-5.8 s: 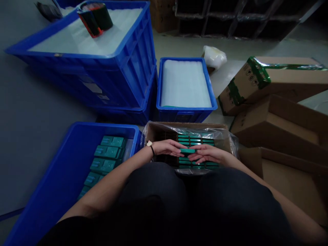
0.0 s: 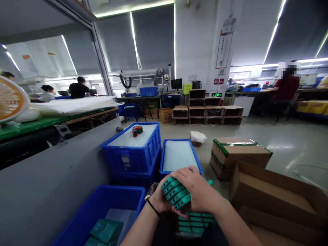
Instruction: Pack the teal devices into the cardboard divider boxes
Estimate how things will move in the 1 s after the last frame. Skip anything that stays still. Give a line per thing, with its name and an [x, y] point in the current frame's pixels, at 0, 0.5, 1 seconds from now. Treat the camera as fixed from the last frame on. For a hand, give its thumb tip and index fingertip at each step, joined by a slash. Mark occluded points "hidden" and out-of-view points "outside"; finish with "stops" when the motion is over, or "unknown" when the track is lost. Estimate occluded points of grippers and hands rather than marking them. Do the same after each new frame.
stack of teal devices: [176, 192] [177, 173] [184, 173]
left hand: [173, 173]/[188, 184] [167, 174]/[181, 176] [175, 175]/[184, 173]
right hand: [179, 209]/[170, 176] [193, 156]/[181, 158] [190, 163]/[188, 162]

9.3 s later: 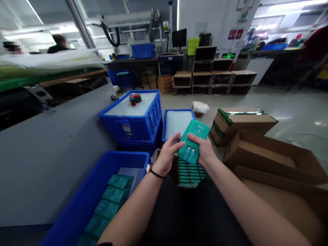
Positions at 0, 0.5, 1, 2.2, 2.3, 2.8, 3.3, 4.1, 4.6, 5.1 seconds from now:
stack of teal devices: [193, 141] [172, 151] [174, 161] [174, 161] [175, 159] [176, 160] [175, 161] [175, 157] [177, 156] [178, 154]
left hand: [184, 144]/[179, 132] [175, 161]/[171, 143] [171, 168]/[173, 156] [172, 165]/[174, 153] [173, 164]/[174, 152] [175, 166]/[174, 152] [175, 167]/[175, 151] [171, 161]/[175, 149] [169, 162]/[172, 147] [173, 160]/[177, 154]
right hand: [187, 136]/[193, 130] [174, 166]/[171, 142] [182, 145]/[183, 133] [175, 158]/[173, 154] [173, 157]/[172, 153] [173, 156]/[177, 157] [170, 159]/[172, 160] [174, 149]/[175, 154] [176, 149]/[178, 151] [176, 149]/[180, 151]

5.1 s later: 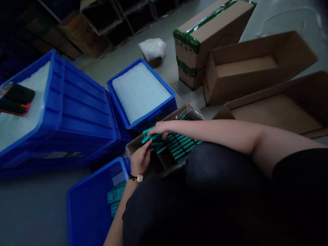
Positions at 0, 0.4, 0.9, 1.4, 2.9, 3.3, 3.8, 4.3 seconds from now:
stack of teal devices: [153, 137] [151, 136] [150, 140] [147, 142] [149, 143] [146, 141] [145, 141] [150, 141]
left hand: [151, 150]/[151, 141] [151, 144]/[144, 135] [154, 144]/[147, 136] [153, 145]/[145, 135] [151, 147]/[148, 141] [147, 145]/[144, 141] [146, 145]/[143, 142] [146, 152]/[144, 144]
right hand: [146, 134]/[154, 130] [147, 135]/[153, 131] [148, 142]/[151, 136] [145, 140]/[145, 138] [160, 135]/[159, 136] [148, 135]/[147, 133] [150, 134]/[145, 136] [150, 133]/[146, 134]

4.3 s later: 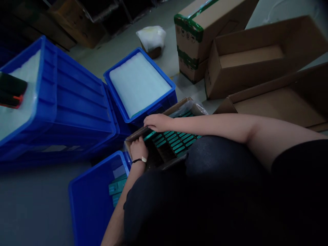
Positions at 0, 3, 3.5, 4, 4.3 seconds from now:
stack of teal devices: [117, 187] hidden hidden outside hidden

